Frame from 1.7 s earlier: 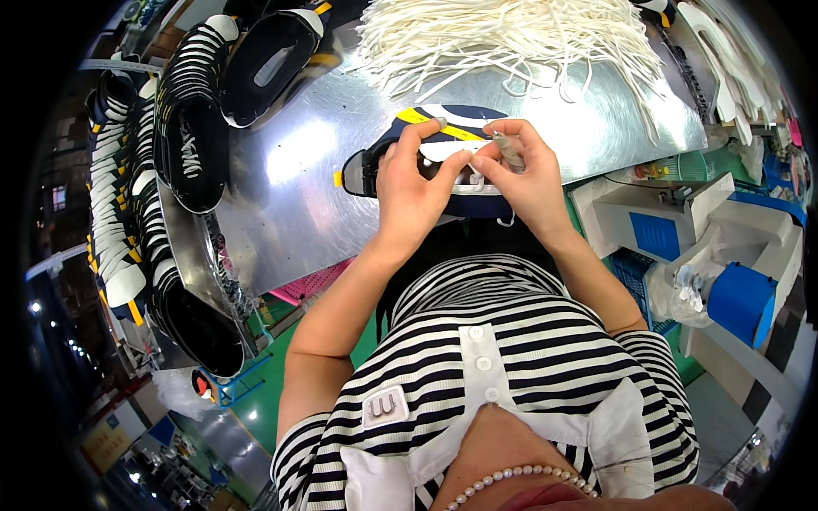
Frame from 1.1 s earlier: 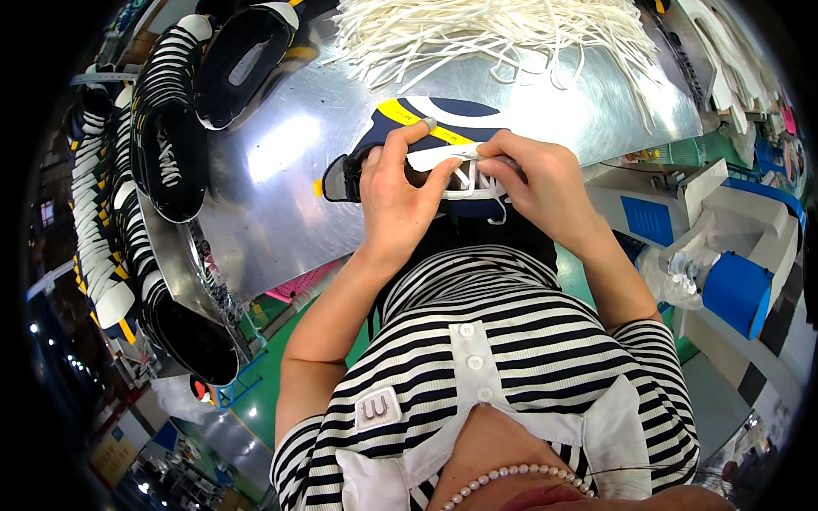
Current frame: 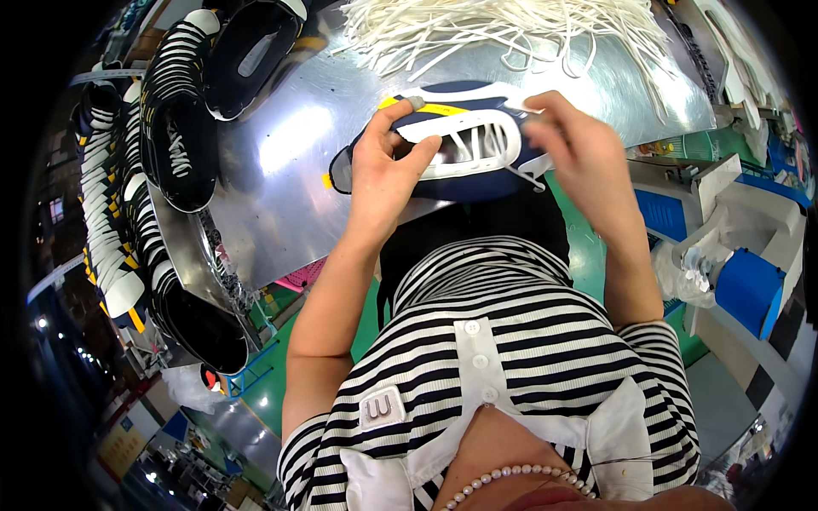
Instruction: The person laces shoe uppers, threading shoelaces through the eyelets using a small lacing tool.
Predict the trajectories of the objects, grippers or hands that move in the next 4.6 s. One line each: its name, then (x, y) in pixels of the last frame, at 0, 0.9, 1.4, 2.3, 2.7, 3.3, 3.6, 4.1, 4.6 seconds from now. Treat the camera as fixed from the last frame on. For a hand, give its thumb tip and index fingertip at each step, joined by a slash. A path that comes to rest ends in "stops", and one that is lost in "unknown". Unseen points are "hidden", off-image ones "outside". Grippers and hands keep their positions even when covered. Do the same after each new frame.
navy, white and yellow shoe upper: (445, 141) (444, 130) (435, 136) (428, 131) (434, 110) (441, 104) (428, 123) stops
small grey lacing tool: (534, 118) (493, 138) (492, 141) (528, 141) (476, 222) (513, 164) (518, 127) (504, 107) (514, 152)
white shoelace: (483, 143) (467, 132) (462, 124) (472, 133) (463, 110) (481, 106) (469, 115) (467, 112) (474, 107)
left hand: (434, 139)/(415, 108) (463, 151)/(441, 116) (445, 130)/(427, 93) (449, 151)/(416, 107) (447, 127)/(438, 104) (465, 141)/(462, 123) (450, 137)/(446, 126) (464, 140)/(446, 126) (463, 138)/(441, 130)
right hand: (522, 118)/(524, 102) (497, 141)/(486, 130) (485, 139)/(477, 130) (503, 142)/(511, 136) (493, 219)/(488, 213) (487, 177)/(483, 173) (490, 135)/(485, 125) (473, 108)/(474, 98) (500, 151)/(505, 147)

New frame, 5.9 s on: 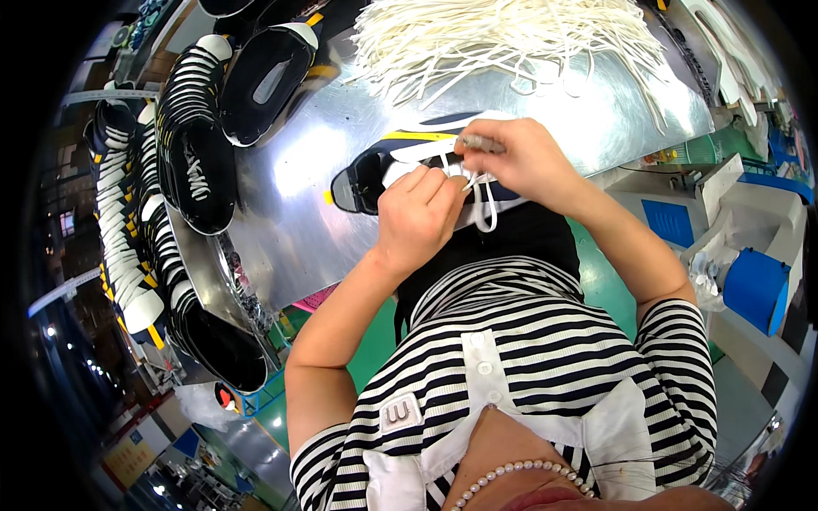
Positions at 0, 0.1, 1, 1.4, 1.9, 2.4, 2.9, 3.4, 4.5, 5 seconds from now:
navy, white and yellow shoe upper: (441, 166) (439, 162) (437, 168) (435, 159) (438, 169) (438, 164) (439, 157) (463, 129) (474, 147) (462, 148)
small grey lacing tool: (482, 144) (509, 57) (490, 132) (487, 142) (487, 128) (486, 121) (458, 152) (475, 162) hidden (519, 138)
white shoelace: (476, 187) (473, 157) (472, 168) (465, 162) (465, 168) (460, 154) (477, 136) (493, 120) hidden (487, 125)
left hand: (460, 192)/(459, 184) (459, 192)/(455, 185) (455, 159)/(424, 137) (450, 153)/(420, 129) (431, 164)/(415, 135) (427, 170)/(413, 129) (433, 154)/(422, 124) (437, 100)/(432, 96) (449, 163)/(457, 132) (488, 167)/(468, 146)
right hand: (468, 157)/(463, 141) (497, 61)/(483, 47) (471, 132)/(476, 118) (482, 146)/(488, 140) (490, 152)/(492, 133) (477, 124)/(473, 109) (456, 162)/(452, 149) (467, 169)/(463, 158) (500, 158)/(495, 147) (488, 143)/(488, 145)

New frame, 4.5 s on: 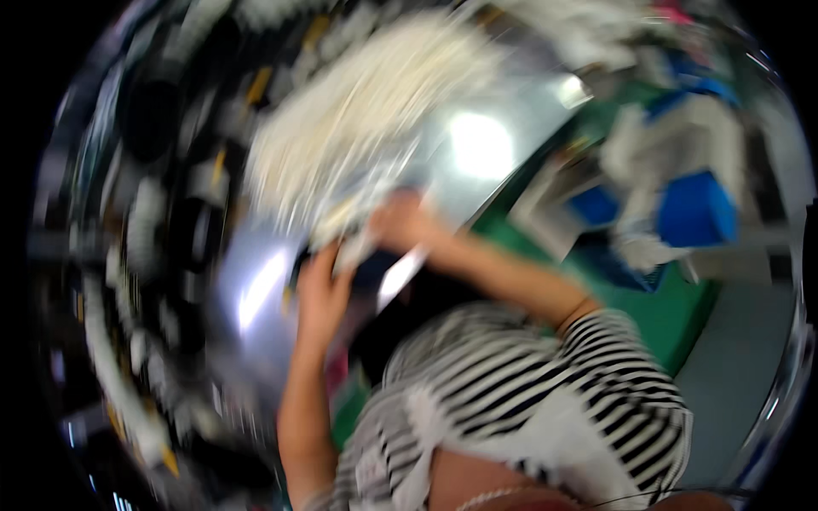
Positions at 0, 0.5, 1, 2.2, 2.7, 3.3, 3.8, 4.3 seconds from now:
navy, white and yellow shoe upper: (355, 245) (319, 264) (318, 259) (326, 256) (336, 241) (362, 250) (361, 264) (374, 271)
small grey lacing tool: hidden (379, 223) (380, 225) (395, 226) (389, 246) (371, 222) (359, 204) (376, 200)
white shoelace: hidden (358, 221) (359, 219) (363, 228) (365, 224) (354, 237) (362, 254) (365, 238)
left hand: (342, 266)/(337, 239) (364, 258)/(348, 248) (363, 251)/(348, 247) (362, 261)/(355, 249) (356, 258)/(346, 247) (354, 274)/(345, 261) (366, 295)/(348, 271) (329, 322)/(341, 305)
right hand: (373, 246)/(367, 238) (358, 238)/(360, 240) (357, 238)/(360, 235) (389, 230)/(393, 228) (382, 250)/(388, 248) (369, 264)/(374, 253) (351, 211)/(351, 204) (365, 211)/(366, 196)

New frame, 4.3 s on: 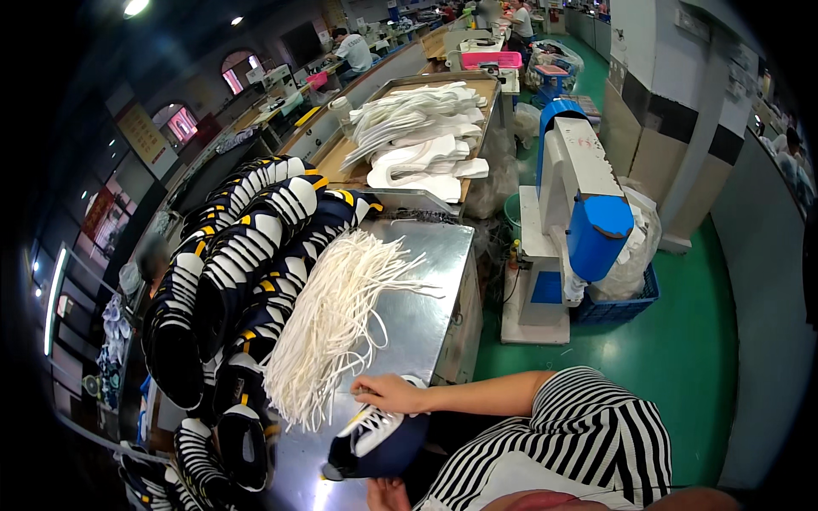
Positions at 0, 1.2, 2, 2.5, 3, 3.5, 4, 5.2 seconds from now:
navy, white and yellow shoe upper: (376, 437) (198, 478) stops
navy, white and yellow shoe upper: (243, 447) (247, 437) (339, 476) (326, 466) (338, 460) (342, 454) (337, 454) (327, 437)
small grey lacing tool: (363, 390) (370, 423) (339, 389) (332, 400) (204, 360) (345, 387) (339, 422) (348, 411)
white shoelace: (371, 418) hidden outside stops
white shoelace: hidden hidden (321, 411) (322, 404) (231, 390) (436, 425) (376, 448) (349, 427)
left hand: (368, 484)/(372, 470) (241, 472)/(232, 473) outside/(326, 496) (334, 501)/(306, 503) (337, 470)/(326, 468) (333, 467)/(324, 460) (330, 453)/(333, 444) (326, 423)/(333, 416)
right hand: (358, 400)/(355, 389) (368, 431)/(367, 423) (335, 395)/(326, 394) (338, 403)/(334, 402) (197, 392)/(180, 372) (330, 400)/(330, 403) (332, 432)/(331, 426) (345, 419)/(344, 408)

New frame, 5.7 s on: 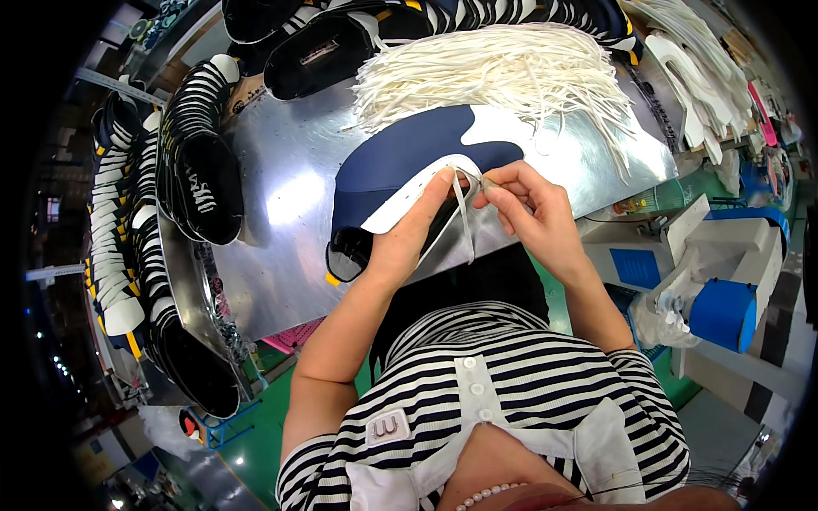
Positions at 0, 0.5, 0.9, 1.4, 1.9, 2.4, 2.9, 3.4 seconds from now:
navy, white and yellow shoe upper: (415, 188) (460, 189) (404, 183) (415, 172) (374, 128) (402, 209) (417, 198) (415, 197)
small grey lacing tool: (501, 192) (492, 190) (486, 189) (480, 189) (461, 260) (474, 208) (489, 147) (493, 166)
white shoelace: (463, 211) (442, 218) (430, 223) (446, 200) (399, 190) (429, 192) (461, 194) (464, 173)
left hand: (446, 175)/(458, 175) (457, 203)/(465, 193) (398, 181)/(407, 189) (414, 211)/(411, 202) (364, 166)/(357, 146) (395, 221)/(395, 199) (443, 211)/(431, 195) (456, 195)/(437, 196)
right hand: (489, 192)/(486, 188) (453, 217)/(450, 209) (480, 189)/(490, 153) (458, 191)/(468, 194) (456, 276)/(468, 270) (483, 193)/(472, 196) (460, 150)/(456, 143) (490, 168)/(488, 165)

